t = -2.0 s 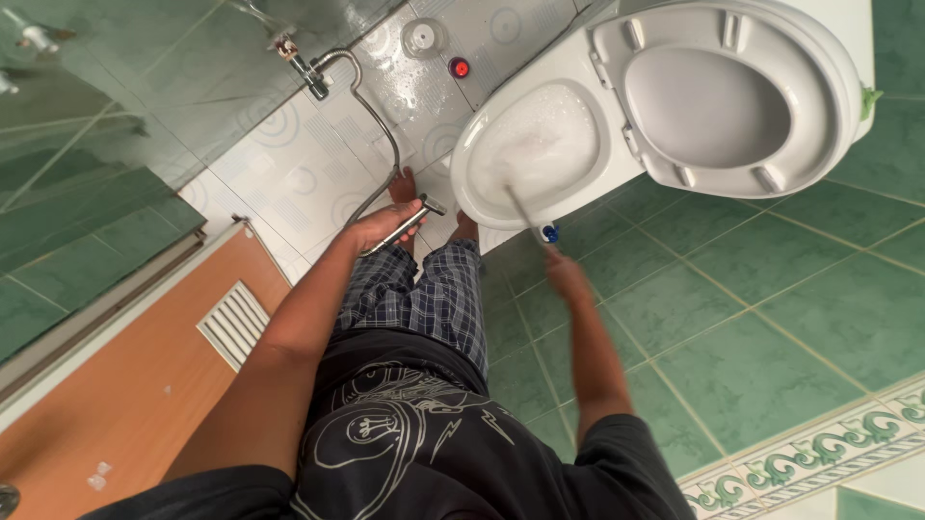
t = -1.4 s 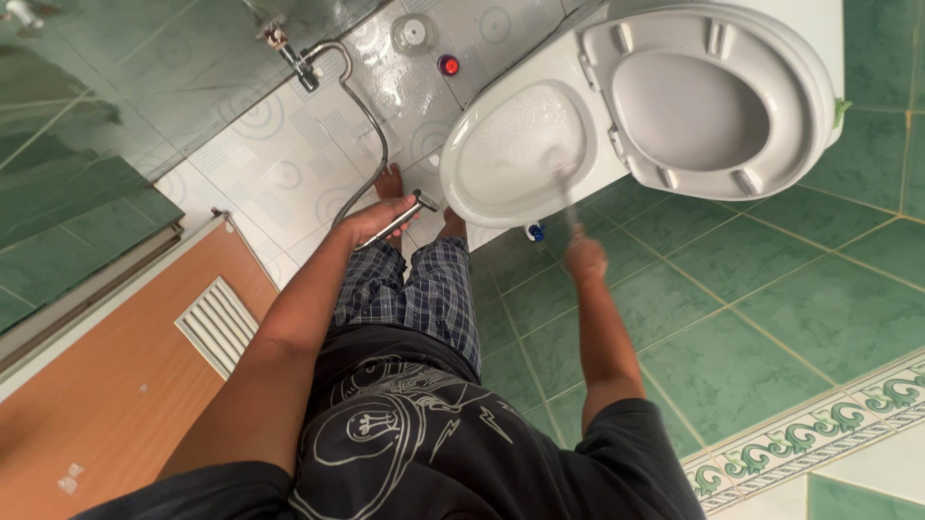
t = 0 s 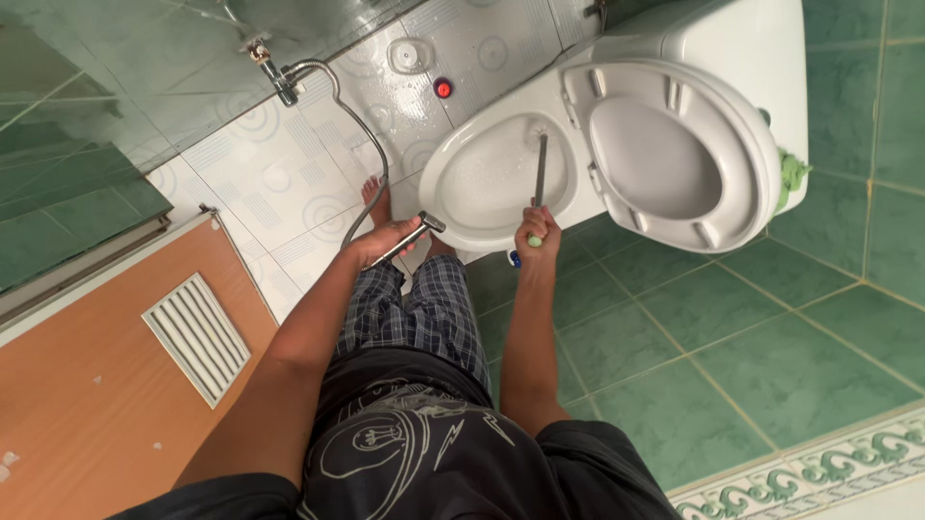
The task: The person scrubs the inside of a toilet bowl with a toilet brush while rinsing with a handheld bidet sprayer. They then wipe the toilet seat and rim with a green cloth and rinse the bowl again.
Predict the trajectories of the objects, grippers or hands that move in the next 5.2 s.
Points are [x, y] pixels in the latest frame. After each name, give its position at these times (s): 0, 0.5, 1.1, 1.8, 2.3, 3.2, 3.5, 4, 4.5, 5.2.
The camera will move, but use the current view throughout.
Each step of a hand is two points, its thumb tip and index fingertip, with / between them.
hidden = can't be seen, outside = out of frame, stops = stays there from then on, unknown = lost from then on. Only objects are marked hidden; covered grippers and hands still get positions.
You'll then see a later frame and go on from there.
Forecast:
toilet brush with green grip: [541, 179] [532, 182] [522, 188] [485, 219] [548, 219] [560, 257] [567, 257] [590, 252] [613, 243] [591, 201]
chrome handheld bidet sprayer: [410, 237] [416, 239] [421, 237] [423, 237] [417, 235] [425, 237] [426, 236] [426, 238] [430, 235] [430, 229]
left hand: [419, 216]/[424, 240] [423, 219]/[430, 244] [426, 216]/[434, 242] [429, 218]/[437, 241] [424, 214]/[432, 238] [432, 214]/[437, 239] [432, 214]/[438, 238] [432, 218]/[436, 242] [437, 215]/[440, 239] [436, 208]/[442, 234]
right hand: [546, 202]/[539, 199] [541, 189]/[542, 197] [513, 192]/[511, 200] [466, 257]/[479, 227] [553, 256]/[555, 241] [588, 292]/[587, 273] [596, 290]/[591, 274] [605, 290]/[603, 270] [642, 280]/[633, 254] [622, 233]/[620, 224]

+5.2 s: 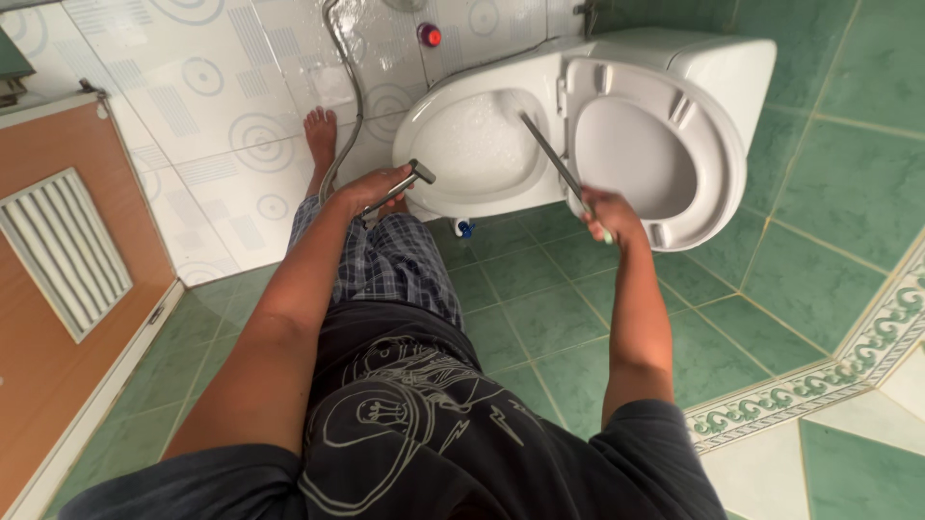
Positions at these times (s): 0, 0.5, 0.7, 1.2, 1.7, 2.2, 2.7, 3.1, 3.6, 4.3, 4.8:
toilet brush with green grip: [559, 166] [440, 204] [479, 168] [560, 199] [527, 187] [500, 191] [433, 177] [528, 175] [526, 163] [517, 161] [497, 137]
chrome handheld bidet sprayer: [400, 186] [400, 187] [399, 189] [382, 178] stops
left hand: [409, 164]/[411, 192] [409, 166]/[410, 192] [407, 168]/[407, 194] [389, 156]/[390, 183] [392, 152]/[397, 181] [396, 155]/[401, 184] [392, 157]/[399, 184] [396, 153]/[401, 180] [391, 153]/[398, 181] [393, 154]/[400, 181] [395, 162]/[399, 185]
right hand: [588, 198]/[583, 189] [446, 245]/[443, 223] [487, 211]/[488, 192] [578, 246]/[578, 228] [537, 207]/[537, 221] [523, 205]/[523, 208] [459, 210]/[459, 199] [539, 185]/[540, 192] [538, 165]/[541, 171] [527, 168]/[528, 176] [501, 146]/[501, 161]

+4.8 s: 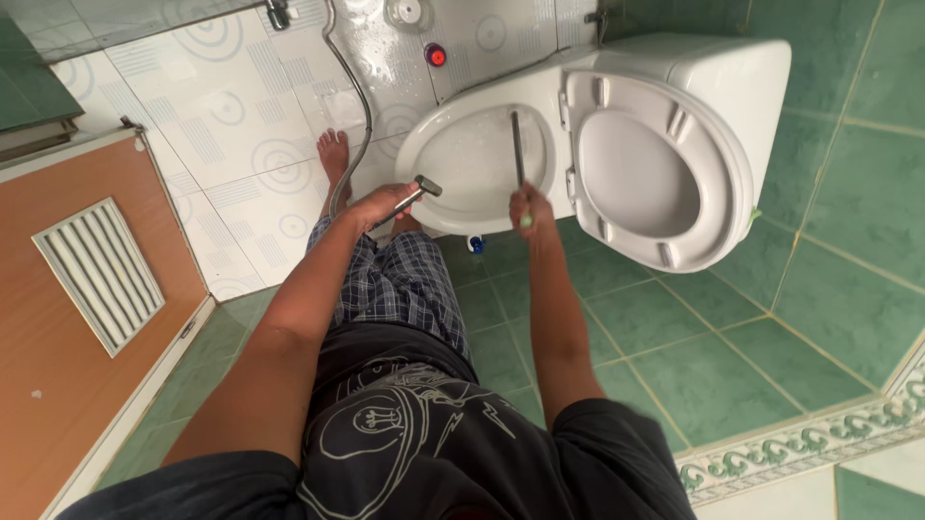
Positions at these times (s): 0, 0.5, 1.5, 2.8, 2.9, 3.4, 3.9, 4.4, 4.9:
toilet brush with green grip: [520, 162] [501, 160] [466, 150] [535, 194] [500, 205] [470, 203] [484, 187] [498, 157] [505, 144]
chrome handheld bidet sprayer: [408, 201] [404, 198] [359, 160] [382, 162] [386, 161] [394, 158] [393, 161] [395, 169] [397, 172]
left hand: [416, 183]/[419, 205] [405, 180]/[414, 199] [379, 164]/[372, 165] [385, 124]/[394, 172] [388, 126]/[399, 170] [387, 124]/[402, 163] [390, 127]/[404, 163] [401, 140]/[411, 172] [403, 151]/[406, 172]
right hand: [524, 171]/[522, 186] [486, 168]/[484, 177] [447, 170]/[454, 162] [530, 229]/[532, 222] [503, 237]/[506, 224] [490, 234]/[489, 221] [495, 219]/[496, 207] [477, 188]/[494, 178] [482, 164]/[491, 161]

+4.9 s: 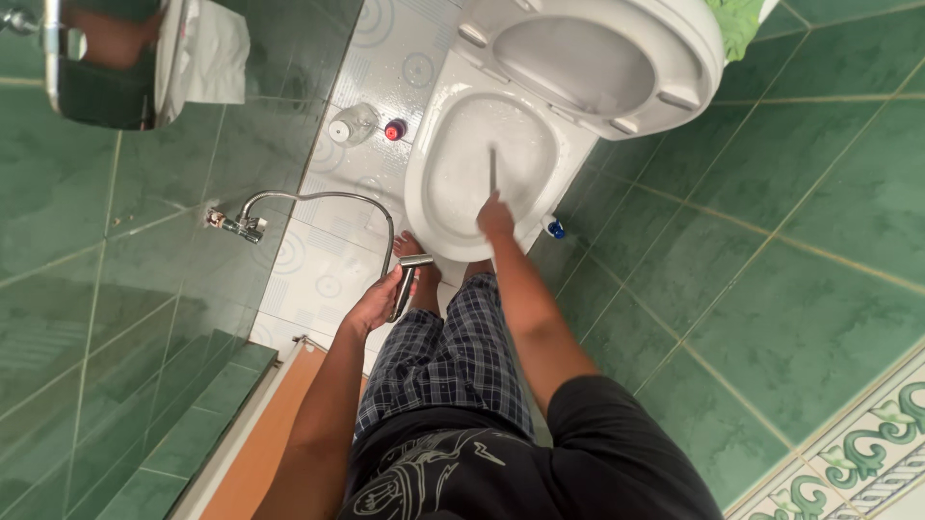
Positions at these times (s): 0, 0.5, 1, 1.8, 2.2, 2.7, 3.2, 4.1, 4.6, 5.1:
toilet brush with green grip: [493, 176] [491, 192] [470, 207] [461, 206] [560, 201] [539, 236] [539, 238] [518, 267] [514, 186] [529, 190]
chrome handheld bidet sprayer: [408, 282] [411, 273] [414, 267] [390, 285] [382, 290] [369, 313] [370, 317] [347, 321] [340, 317] [373, 315]
left hand: [395, 266]/[418, 274] [400, 255]/[423, 267] [401, 252]/[424, 259] [377, 268]/[400, 266] [371, 272]/[397, 278] [356, 294]/[385, 296] [361, 301]/[386, 305] [330, 305]/[361, 308] [322, 301]/[354, 301] [355, 303]/[385, 299]
right hand: [486, 208]/[496, 196] [482, 222]/[495, 207] [458, 262]/[474, 226] [464, 246]/[470, 230] [580, 239]/[576, 228] [550, 262]/[554, 244] [554, 269]/[558, 249] [519, 276]/[524, 272] [540, 182]/[541, 186] [547, 179]/[554, 182]

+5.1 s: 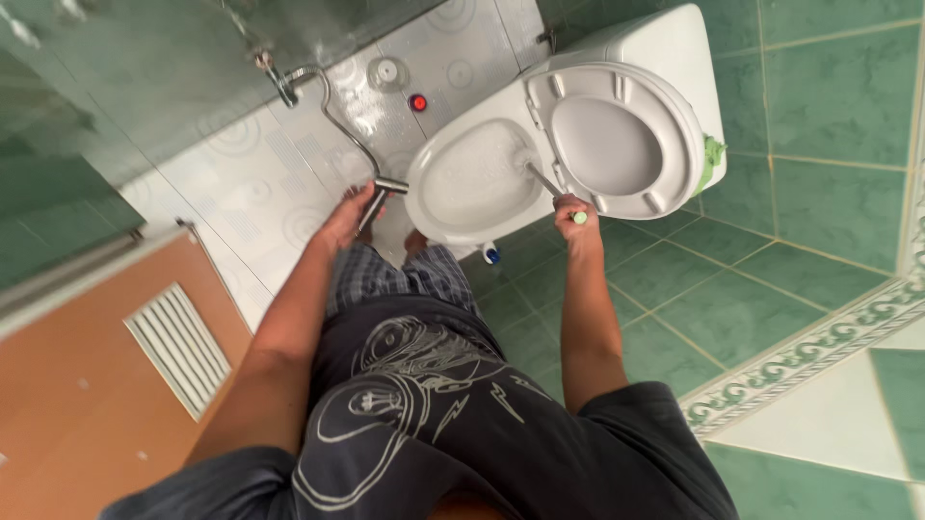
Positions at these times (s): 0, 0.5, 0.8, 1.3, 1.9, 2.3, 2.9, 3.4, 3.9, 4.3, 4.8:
toilet brush with green grip: [548, 185] [525, 187] [543, 188] [550, 255] [575, 204] [588, 185] [567, 228] [475, 231] [547, 187] [468, 231] [472, 219]
chrome handheld bidet sprayer: [376, 202] [397, 223] [398, 221] [407, 207] [416, 205] [418, 218] [424, 215] [411, 200] [426, 209] [415, 227] [421, 224]
left hand: [371, 181]/[391, 196] [389, 203]/[410, 215] [391, 201]/[410, 216] [403, 188]/[410, 207] [411, 183]/[425, 202] [413, 195]/[428, 215] [435, 217]/[432, 223] [431, 200]/[421, 212] [442, 218]/[421, 233] [410, 200]/[423, 234] [416, 203]/[433, 229]
right hand: [564, 185]/[569, 189] [530, 193]/[533, 200] [551, 194]/[554, 205] [568, 272]/[562, 263] [625, 226]/[605, 209] [630, 209]/[617, 196] [606, 236]/[594, 229] [487, 278]/[483, 263] [556, 211]/[561, 207] [486, 272]/[486, 254] [471, 259]/[473, 251]

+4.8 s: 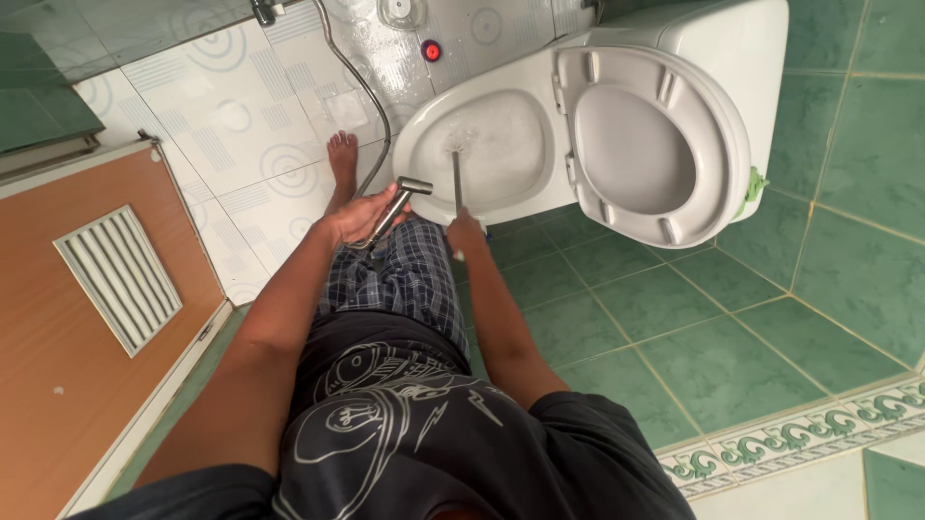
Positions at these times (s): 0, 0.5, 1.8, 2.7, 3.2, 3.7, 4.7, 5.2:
toilet brush with green grip: [458, 194] [476, 184] [468, 226] [470, 227] [470, 228] [468, 229] [452, 229] [459, 244]
chrome handheld bidet sprayer: [396, 207] [379, 202] [449, 136] [436, 131] [428, 125] [440, 123] stops
left hand: [393, 182]/[409, 213] [377, 180]/[391, 209] [450, 136]/[435, 146] [440, 129]/[428, 142] [436, 125]/[419, 126] [446, 123]/[428, 123] stops
right hand: [450, 238]/[455, 228] [474, 217]/[475, 207] [460, 263]/[469, 245] [473, 264]/[468, 248] [475, 267]/[461, 251] [463, 295]/[469, 266] [453, 273]/[440, 260] [456, 281]/[444, 266]

